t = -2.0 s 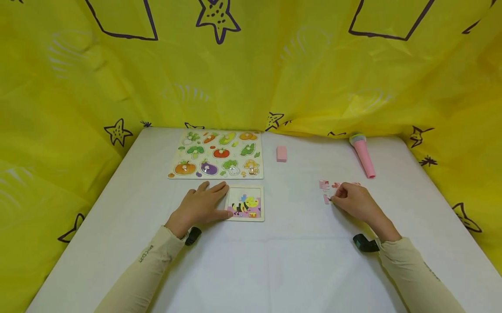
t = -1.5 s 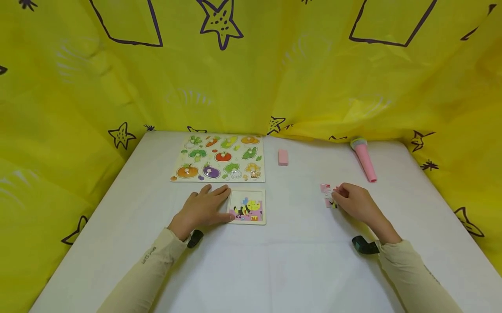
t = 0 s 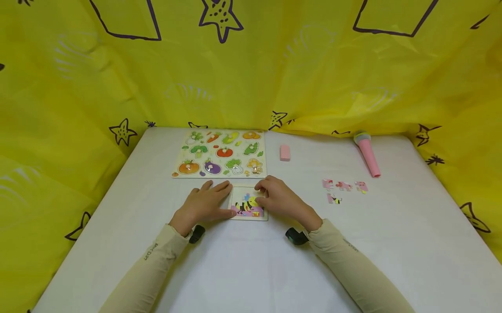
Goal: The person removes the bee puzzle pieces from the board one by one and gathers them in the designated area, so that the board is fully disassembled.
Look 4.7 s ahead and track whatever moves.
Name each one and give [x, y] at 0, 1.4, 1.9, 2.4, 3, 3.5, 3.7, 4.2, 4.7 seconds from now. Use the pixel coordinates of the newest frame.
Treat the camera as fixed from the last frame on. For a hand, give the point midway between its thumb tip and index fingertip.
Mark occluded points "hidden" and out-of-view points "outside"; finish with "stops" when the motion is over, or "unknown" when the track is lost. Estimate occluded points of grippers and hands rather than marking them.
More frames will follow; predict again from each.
jigsaw piece with blue wing and stripes: [247, 202] [246, 202] [247, 201] [250, 200] [271, 196] [290, 198] [298, 199] [316, 199] [339, 199]
right hand: [260, 196] [252, 201] [252, 196] [256, 195] [279, 191] [297, 193] [305, 194] [326, 195] [347, 196]

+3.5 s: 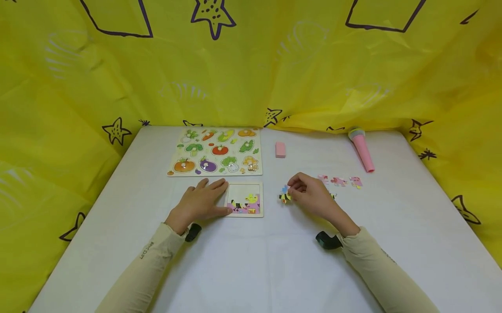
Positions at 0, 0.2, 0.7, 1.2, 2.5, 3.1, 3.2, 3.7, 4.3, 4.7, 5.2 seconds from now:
jigsaw piece with blue wing and stripes: [285, 195] [293, 195] [311, 195] [333, 194] [345, 196] stops
right hand: [293, 189] [300, 190] [320, 191] [342, 192] [351, 195] [334, 183] [325, 181] [276, 181] [254, 201] stops

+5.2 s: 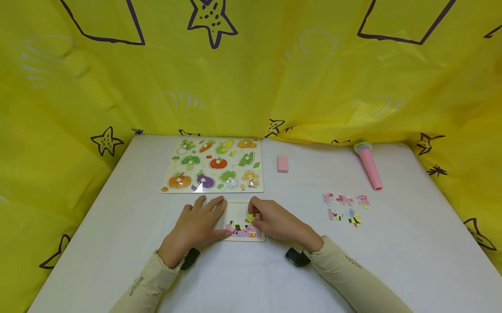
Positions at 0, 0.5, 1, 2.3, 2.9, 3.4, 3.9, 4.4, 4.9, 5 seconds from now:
jigsaw piece with yellow bee face: [253, 218] [255, 217] [278, 211] [348, 212] [368, 215] [369, 218] stops
right hand: [255, 220] [259, 215] [284, 210] [356, 210] [376, 212] [378, 216] [374, 212] [329, 205] [285, 209] [276, 211]

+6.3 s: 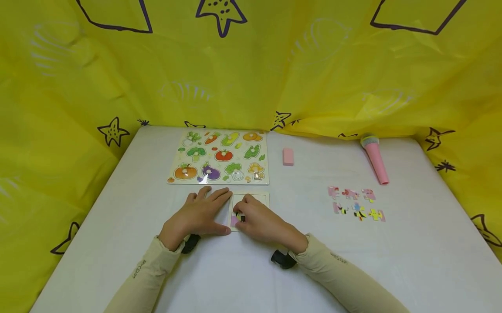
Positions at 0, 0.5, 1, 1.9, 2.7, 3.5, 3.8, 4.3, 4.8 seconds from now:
pink corner jigsaw piece with stripe: [236, 220] [236, 221] [236, 220] [239, 222] [245, 223] [281, 221] [294, 222] [313, 223] [335, 224]
right hand: [239, 220] [239, 223] [239, 219] [242, 217] [248, 219] [284, 218] [298, 218] [320, 221] [341, 221]

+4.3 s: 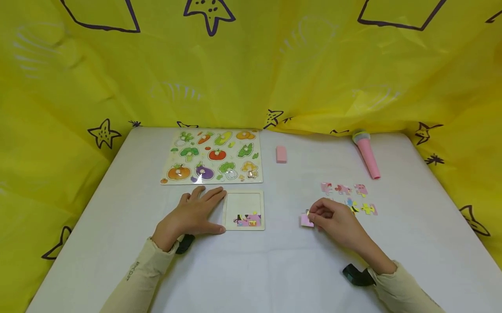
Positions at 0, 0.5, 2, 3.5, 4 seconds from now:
pink corner jigsaw piece with stripe: [307, 219] [328, 219] [337, 221] stops
right hand: [313, 217] [335, 217] [342, 221] [252, 221] [249, 223]

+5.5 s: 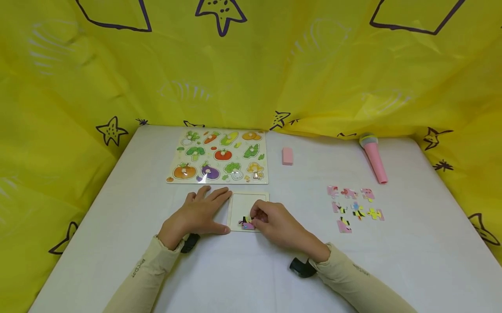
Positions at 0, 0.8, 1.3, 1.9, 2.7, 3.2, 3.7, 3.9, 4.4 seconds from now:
pink jigsaw piece with bee legs: [248, 224] [276, 222] [297, 222] [327, 223] [365, 224] [365, 229] [362, 228] [361, 229] hidden
right hand: [256, 222] [285, 221] [307, 220] [337, 219] [376, 221] [374, 225] [370, 227] [370, 229] [354, 224]

